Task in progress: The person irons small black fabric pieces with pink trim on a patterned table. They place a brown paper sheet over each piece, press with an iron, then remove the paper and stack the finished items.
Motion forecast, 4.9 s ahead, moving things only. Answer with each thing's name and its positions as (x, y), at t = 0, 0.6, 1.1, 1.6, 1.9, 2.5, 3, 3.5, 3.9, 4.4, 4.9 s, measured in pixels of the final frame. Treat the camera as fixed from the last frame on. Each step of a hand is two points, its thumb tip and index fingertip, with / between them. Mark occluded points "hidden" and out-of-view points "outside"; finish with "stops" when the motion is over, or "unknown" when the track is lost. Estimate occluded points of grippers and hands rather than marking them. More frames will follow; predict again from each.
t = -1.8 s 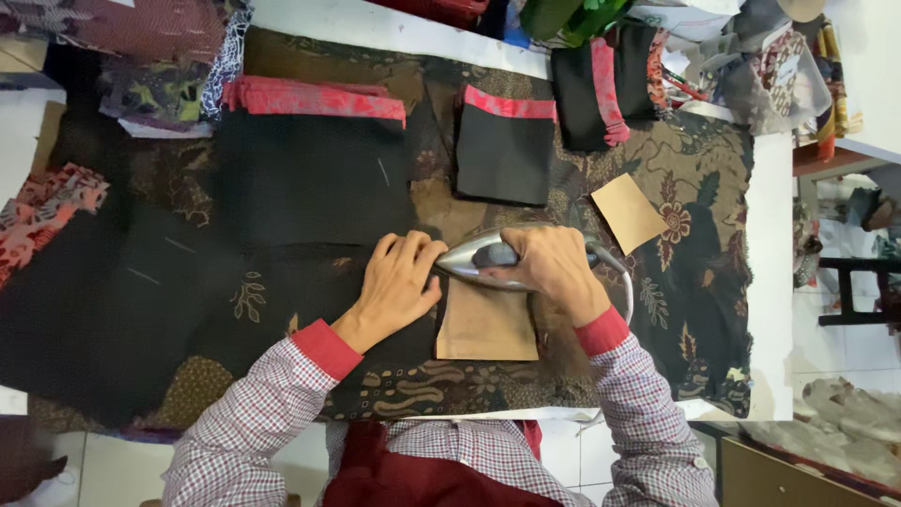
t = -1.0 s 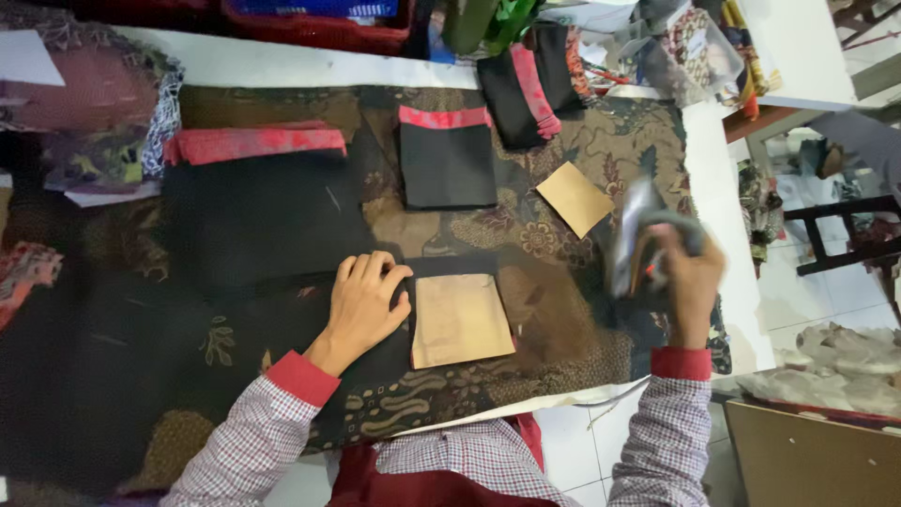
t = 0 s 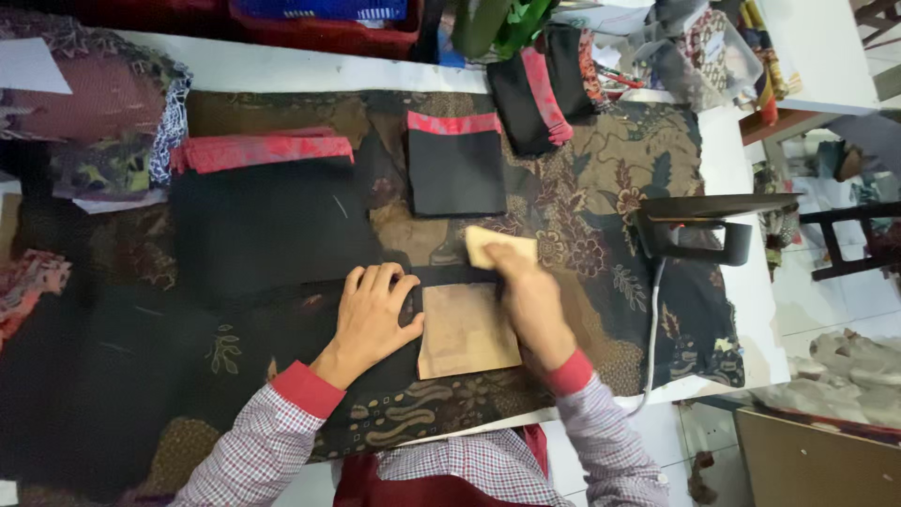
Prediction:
large brown paper sheet: (466, 328) (457, 329) (456, 324) (469, 316) (476, 311) (481, 312) (363, 339) (368, 331) stops
small tan card: (500, 248) (476, 292) (439, 271) (555, 248) (592, 249) stops
black fabric piece with pink trim: (450, 276) (426, 273) (489, 268) (466, 267) (474, 273) (480, 341) (474, 317) (471, 310) (465, 219) (442, 155) (447, 152)
left hand: (420, 317)/(414, 283) (455, 372)/(448, 358) (458, 378)/(455, 357) (459, 366)/(458, 351) (454, 349)/(461, 337) (414, 297)/(411, 285) (304, 300)/(293, 272) (432, 269)/(420, 240) (411, 173)/(402, 149) (392, 93)/(389, 84) (413, 120)/(409, 99)
right hand: (515, 277)/(492, 249) (484, 315)/(457, 288) (440, 300)/(418, 272) (566, 286)/(563, 238) (537, 340)/(537, 302) (528, 319)/(525, 315) (524, 277)/(530, 270) (496, 267)/(503, 263) (506, 176)/(502, 174) (489, 104)/(492, 95) (483, 207)/(482, 189)

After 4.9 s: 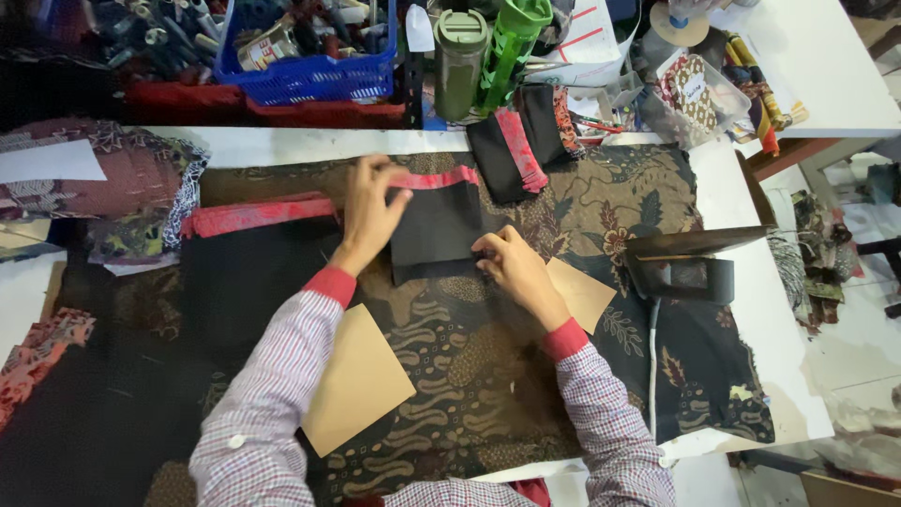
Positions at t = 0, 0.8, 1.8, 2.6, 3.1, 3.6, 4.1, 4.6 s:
large brown paper sheet: (355, 380) (355, 380) (355, 380) (355, 380) (333, 391) (345, 397) (693, 344) (660, 310)
black fabric piece with pink trim: (256, 275) (256, 275) (256, 275) (256, 275) (263, 284) (262, 323) (437, 387) (498, 432)
left hand: (410, 197)/(405, 181) (420, 253)/(414, 249) (440, 217)/(446, 189) (407, 226)/(407, 205) (287, 218)/(283, 200) (294, 231)/(290, 229) (456, 384)/(453, 383) (472, 387)/(468, 372)
right hand: (481, 266)/(478, 250) (460, 260)/(458, 247) (463, 171)/(483, 175) (492, 213)/(508, 210) (376, 351)/(363, 305) (389, 332)/(390, 318) (725, 398)/(726, 400) (689, 358)/(680, 350)

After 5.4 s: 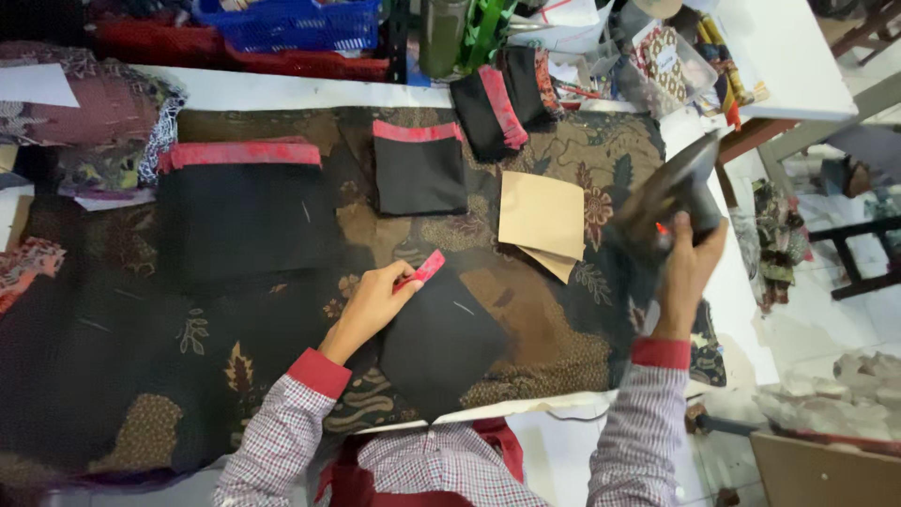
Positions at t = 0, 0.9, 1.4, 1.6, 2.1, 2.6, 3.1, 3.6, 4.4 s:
clothes iron: (673, 204) (554, 346) (655, 229) stops
large brown paper sheet: (542, 214) (542, 214) (542, 214) (542, 214) (588, 195) (512, 242) (433, 309) (425, 320) (423, 320)
black fabric piece with pink trim: (441, 338) (435, 339) (435, 342) (438, 315) (434, 281) (429, 304) (417, 252) (418, 263) (419, 266)
left hand: (418, 286)/(412, 280) (417, 293)/(411, 283) (415, 298)/(412, 284) (427, 276)/(427, 257) (449, 330)/(459, 309) (439, 363)/(446, 345) (388, 334)/(380, 320) (390, 353)/(381, 298) (393, 357)/(383, 298)
right hand: (680, 213)/(689, 212) (547, 329)/(554, 321) (646, 252)/(659, 250) (582, 285)/(598, 253) (612, 237)/(613, 220) (546, 278)/(544, 269) (474, 332)/(486, 303) (461, 350)/(473, 317) (462, 365)/(462, 321)

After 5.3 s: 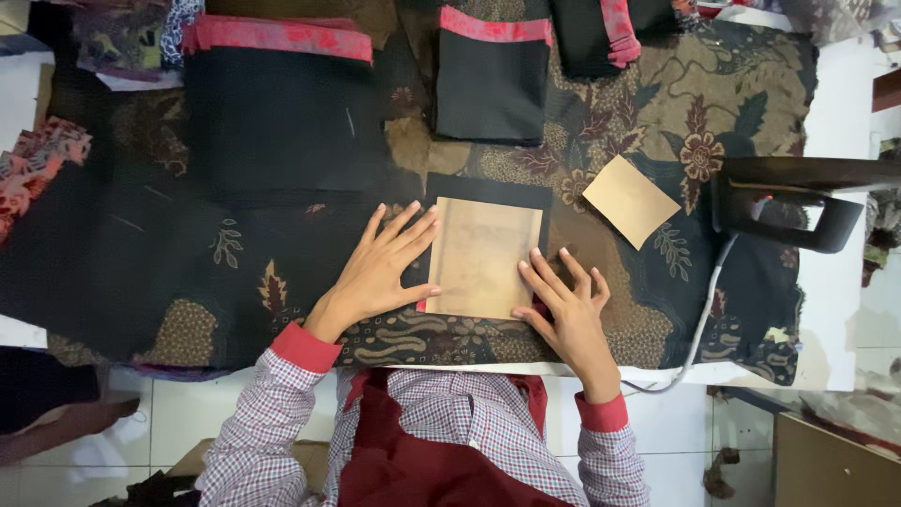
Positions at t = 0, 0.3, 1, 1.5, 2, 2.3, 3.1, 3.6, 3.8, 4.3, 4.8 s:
clothes iron: (791, 203) (791, 203) (791, 203) (791, 203) (791, 203) (791, 203) (808, 208) (571, 337) (563, 333) (561, 268) (560, 315)
left hand: (440, 293)/(438, 222) (441, 293)/(438, 224) (458, 297)/(466, 234) (505, 303)/(534, 268) (517, 290)/(561, 259) (519, 292)/(552, 268) (521, 287)/(532, 278) (521, 288)/(531, 278) (515, 285)/(532, 274) (503, 263)/(518, 234) (501, 265)/(549, 223)
right hand: (513, 313)/(522, 264) (514, 314)/(522, 264) (519, 305)/(532, 262) (528, 316)/(555, 296) (535, 313)/(557, 292) (524, 323)/(540, 295) (805, 227)/(824, 221) (580, 327)/(600, 331) (571, 314)/(601, 320) (574, 242)/(604, 253) (571, 301)/(601, 304)

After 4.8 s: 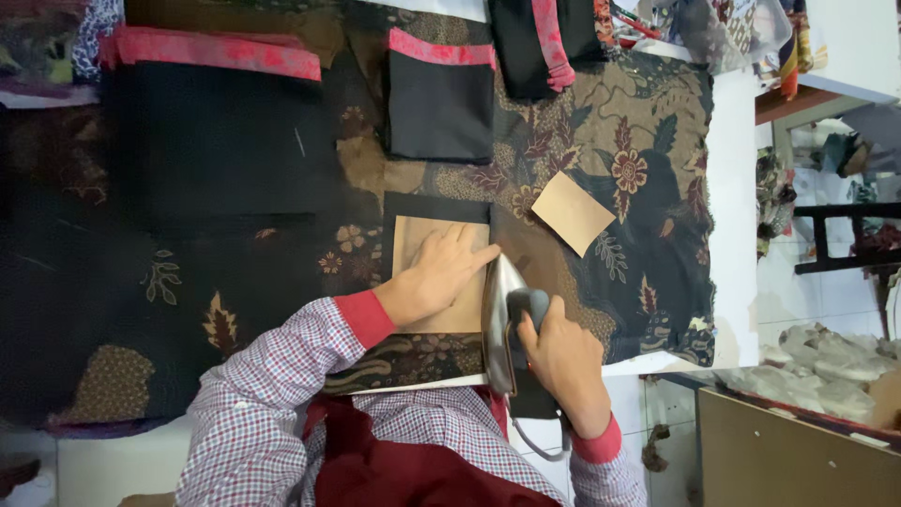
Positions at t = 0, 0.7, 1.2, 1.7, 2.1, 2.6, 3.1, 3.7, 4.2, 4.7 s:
clothes iron: (515, 331) (687, 214) (687, 214) (687, 214) (687, 214) (687, 214) (687, 214) (687, 214) (687, 214) (574, 290)
large brown paper sheet: (441, 275) (448, 276) (445, 275) (446, 282) (441, 289) (429, 301) (429, 299) (437, 297) (427, 287) (427, 287)
small tan card: (572, 214) (572, 214) (551, 233) (493, 242) (508, 186) (561, 198) stops
left hand: (455, 288)/(497, 244) (450, 300)/(485, 256) (450, 300)/(485, 257) (448, 300)/(486, 218) (442, 304)/(440, 239) (392, 290)/(406, 265) (382, 315)/(369, 275) (392, 323)/(395, 270) (389, 321)/(392, 280) (394, 321)/(392, 282)
right hand: (524, 317)/(551, 316) (669, 252)/(685, 245) (575, 270)/(561, 233) (517, 261)/(489, 229) (535, 219)/(514, 181) (428, 323)/(418, 270) (424, 325)/(412, 274) (420, 324)/(414, 272) (645, 253)/(701, 258) (603, 288)/(597, 279)

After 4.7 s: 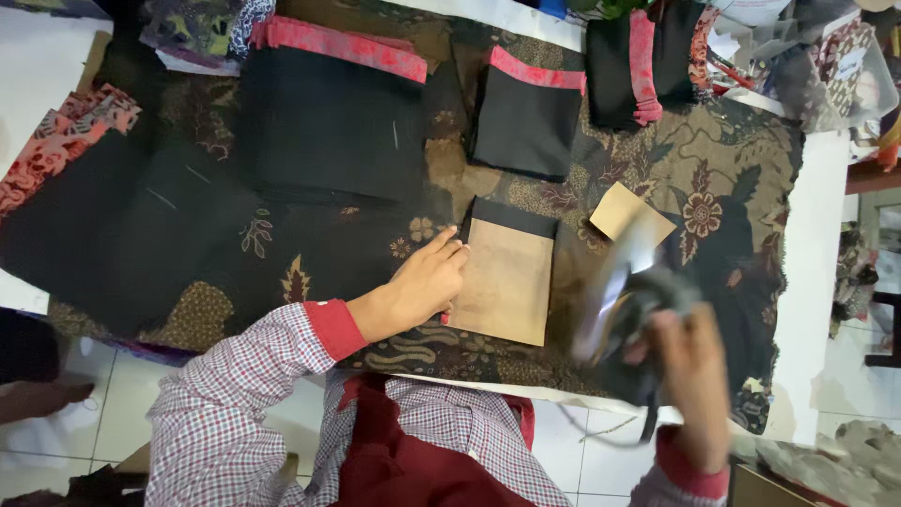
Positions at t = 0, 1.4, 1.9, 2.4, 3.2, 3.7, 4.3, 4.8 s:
clothes iron: (633, 310) (482, 315) (483, 281) (491, 260) (761, 246) (771, 246) stops
small tan card: (626, 218) (626, 218) (626, 218) (626, 218) (626, 218) (586, 194) (475, 234) (511, 199)
black fabric piece with pink trim: (514, 217) (533, 223) (533, 224) (533, 216) (510, 217) (512, 216) (538, 231) (491, 214)
left hand: (446, 310)/(452, 273) (485, 211)/(490, 209) (497, 210)/(507, 198) (447, 273)/(452, 264) (484, 295)/(480, 283) (499, 310)/(501, 297) (507, 320)/(509, 306) (511, 286)/(513, 275)
right hand: (663, 314)/(657, 306) (478, 301)/(509, 305) (483, 262)/(515, 268) (492, 238)/(522, 241) (744, 268)/(754, 269) (589, 227)/(575, 198) (488, 261)/(458, 242) (532, 230)/(518, 194)

